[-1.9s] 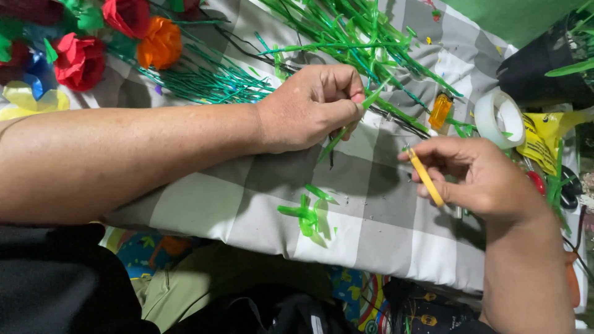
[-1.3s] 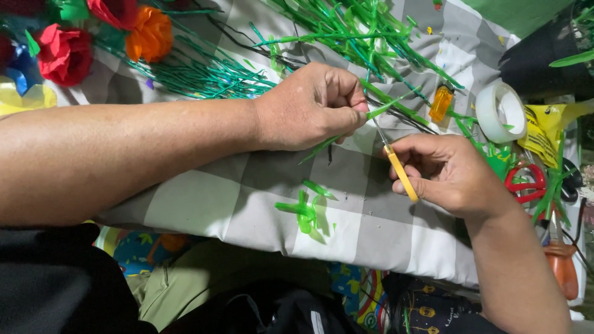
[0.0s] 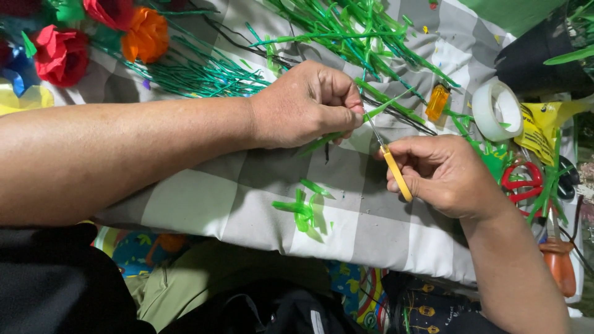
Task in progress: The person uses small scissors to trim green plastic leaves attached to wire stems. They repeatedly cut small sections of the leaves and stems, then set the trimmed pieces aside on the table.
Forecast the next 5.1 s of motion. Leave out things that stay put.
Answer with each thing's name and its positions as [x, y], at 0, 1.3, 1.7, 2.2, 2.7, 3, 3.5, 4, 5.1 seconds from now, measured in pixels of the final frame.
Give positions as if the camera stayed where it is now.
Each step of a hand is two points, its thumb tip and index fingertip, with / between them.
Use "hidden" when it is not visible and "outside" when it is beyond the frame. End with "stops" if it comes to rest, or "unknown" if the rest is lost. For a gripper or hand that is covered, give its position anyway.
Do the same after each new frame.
small yellow-handled scissors: [388, 156] [374, 145] [375, 142] [374, 145] [374, 149] [418, 137] [395, 153] [382, 161] [404, 164]
green plastic leaf: [379, 109] [362, 77] [368, 91] [369, 96] [368, 98] [367, 97] [379, 129] [379, 138] [363, 103]
thin green plastic strip: [318, 144] [368, 115] hidden hidden hidden [360, 136] hidden hidden [353, 134]
left hand: [364, 120]/[355, 126] [361, 91]/[348, 98] [366, 112]/[353, 119] [366, 115]/[356, 128] [364, 116]/[353, 124] [362, 114]/[355, 119] [372, 145]/[363, 148] [374, 145]/[369, 147] [369, 113]/[355, 115]
right hand: [393, 173]/[380, 155] [373, 171]/[368, 149] [366, 168]/[370, 146] [375, 166]/[377, 152] [369, 174]/[373, 156] [406, 168]/[403, 146] [372, 147]/[382, 163] [363, 159]/[381, 178] [370, 172]/[383, 180]

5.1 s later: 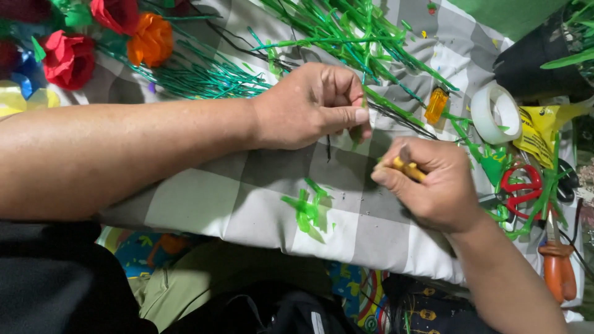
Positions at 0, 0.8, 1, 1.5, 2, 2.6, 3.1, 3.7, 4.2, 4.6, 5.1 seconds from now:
small yellow-handled scissors: [406, 165] [405, 148] [396, 155] [388, 154] [388, 154] [397, 146] [415, 148] [417, 144] [421, 149] [417, 155] [411, 164]
green plastic leaf: [365, 106] [375, 106] [373, 106] [379, 112] [377, 112] [370, 115] [375, 147] [376, 139] [381, 138] [379, 153] [387, 122]
thin green plastic strip: [355, 135] [377, 182] stops
left hand: [371, 116]/[357, 117] [365, 116]/[366, 116] [363, 110]/[361, 112] [366, 117]/[360, 122] [365, 113]/[360, 120] [367, 115]/[361, 120] [372, 150]/[372, 133] [375, 153]/[387, 138] [375, 151]/[369, 155] [372, 157]/[366, 161] [373, 135]/[371, 131]
right hand: [372, 173]/[385, 181] [412, 171]/[392, 144] [393, 189]/[385, 151] [387, 181]/[383, 153] [389, 176]/[382, 148] [398, 161]/[386, 143] [387, 152]/[397, 142] [393, 148]/[391, 140] [396, 150]/[398, 133] [382, 156]/[384, 144] [378, 172]/[393, 167]

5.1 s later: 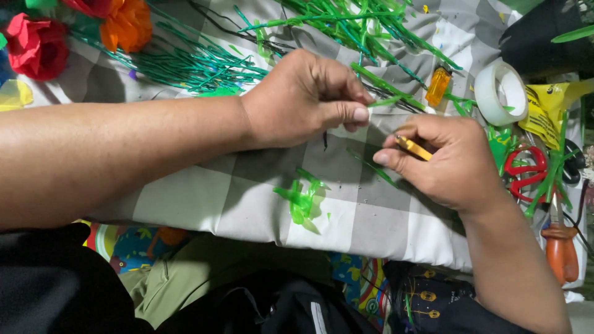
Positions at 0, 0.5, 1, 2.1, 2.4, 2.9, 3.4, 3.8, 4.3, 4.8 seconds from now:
small yellow-handled scissors: [410, 147] [403, 160] [447, 101] [422, 137] [409, 136] [402, 139] [421, 126] [397, 137] [395, 141] [391, 146]
green plastic leaf: [384, 102] [379, 98] [382, 114] [381, 126] [381, 126] [382, 122] [375, 88] [371, 75] [374, 81] [378, 89]
left hand: [370, 116]/[367, 113] [365, 107]/[356, 103] [369, 120]/[361, 116] [371, 135]/[367, 127] [371, 138]/[362, 132] [371, 135]/[364, 127] [368, 100]/[354, 105] [363, 89]/[351, 90] [364, 92]/[354, 93] [363, 97]/[357, 104]
right hand: [376, 156]/[392, 151] [399, 171]/[396, 169] [423, 93]/[424, 85] [390, 128]/[394, 123] [384, 128]/[395, 130] [380, 124]/[391, 124] [421, 116]/[410, 112] [382, 146]/[379, 128] [399, 124]/[386, 127] [389, 139]/[403, 120]

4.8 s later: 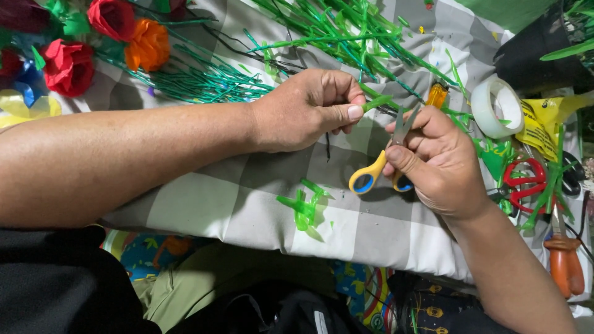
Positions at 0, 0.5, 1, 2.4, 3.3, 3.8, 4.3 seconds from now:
small yellow-handled scissors: [390, 156] [380, 166] [379, 173] [374, 174] [380, 175] [382, 179] [376, 179]
green plastic leaf: [376, 103] [380, 118] [381, 134] [380, 136] [380, 131] [383, 133] [378, 145]
left hand: [362, 110]/[356, 117] [365, 121]/[360, 126] [366, 136]/[361, 135] [366, 135]/[358, 137] [365, 137]/[357, 140] [362, 139]/[355, 141] [354, 144]/[353, 144]
right hand: [388, 150]/[400, 131] [387, 152]/[387, 149] [376, 160]/[376, 129] [375, 158]/[372, 136] [386, 155]/[386, 133] [377, 163]/[373, 128] [373, 162]/[372, 140]

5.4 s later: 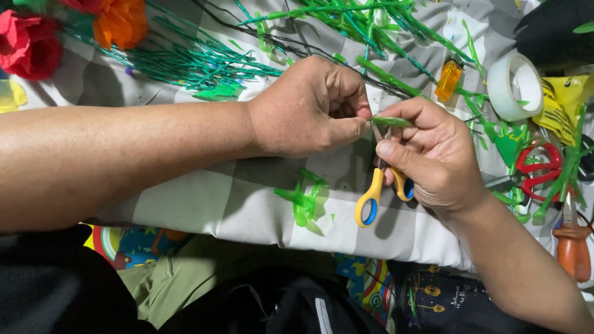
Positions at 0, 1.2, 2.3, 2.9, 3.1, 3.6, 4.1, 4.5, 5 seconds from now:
green plastic leaf: [390, 122] [380, 125] [380, 121] [387, 116] [382, 129] [373, 132] [383, 115] [375, 130] [378, 118]
right hand: [378, 146]/[376, 121] [378, 147]/[376, 120] [381, 143]/[382, 119] [379, 148]/[378, 110] [376, 148]/[378, 125] [374, 148]/[374, 122] [379, 143]/[380, 108] [376, 144]/[375, 121] [383, 137]/[387, 117]

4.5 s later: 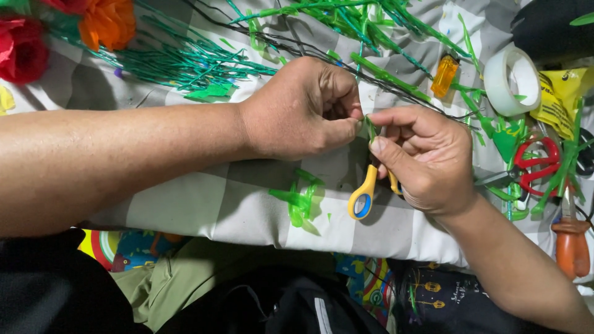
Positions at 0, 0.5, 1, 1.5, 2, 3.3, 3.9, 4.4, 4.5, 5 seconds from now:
small yellow-handled scissors: [376, 164] [381, 160] [444, 145] [443, 175] [430, 181] [383, 178] [388, 176] [382, 175] stops
green plastic leaf: [370, 127] [373, 115] [377, 110] [388, 135] [381, 135] [379, 134] [376, 128] [377, 134] [379, 132] [375, 137]
left hand: [352, 123]/[348, 127] [353, 120]/[350, 123] [366, 114]/[354, 115] [360, 127]/[343, 130] [370, 137]/[363, 128] [364, 136]/[357, 139] [365, 135]/[350, 139] stops
right hand: [372, 141]/[370, 119] [379, 134]/[382, 114] [449, 108]/[465, 66] [420, 135]/[400, 137] [395, 145]/[389, 157] [377, 151]/[374, 126] [380, 147]/[375, 121] [375, 146]/[374, 123] [378, 145]/[376, 121] [374, 151]/[372, 128]

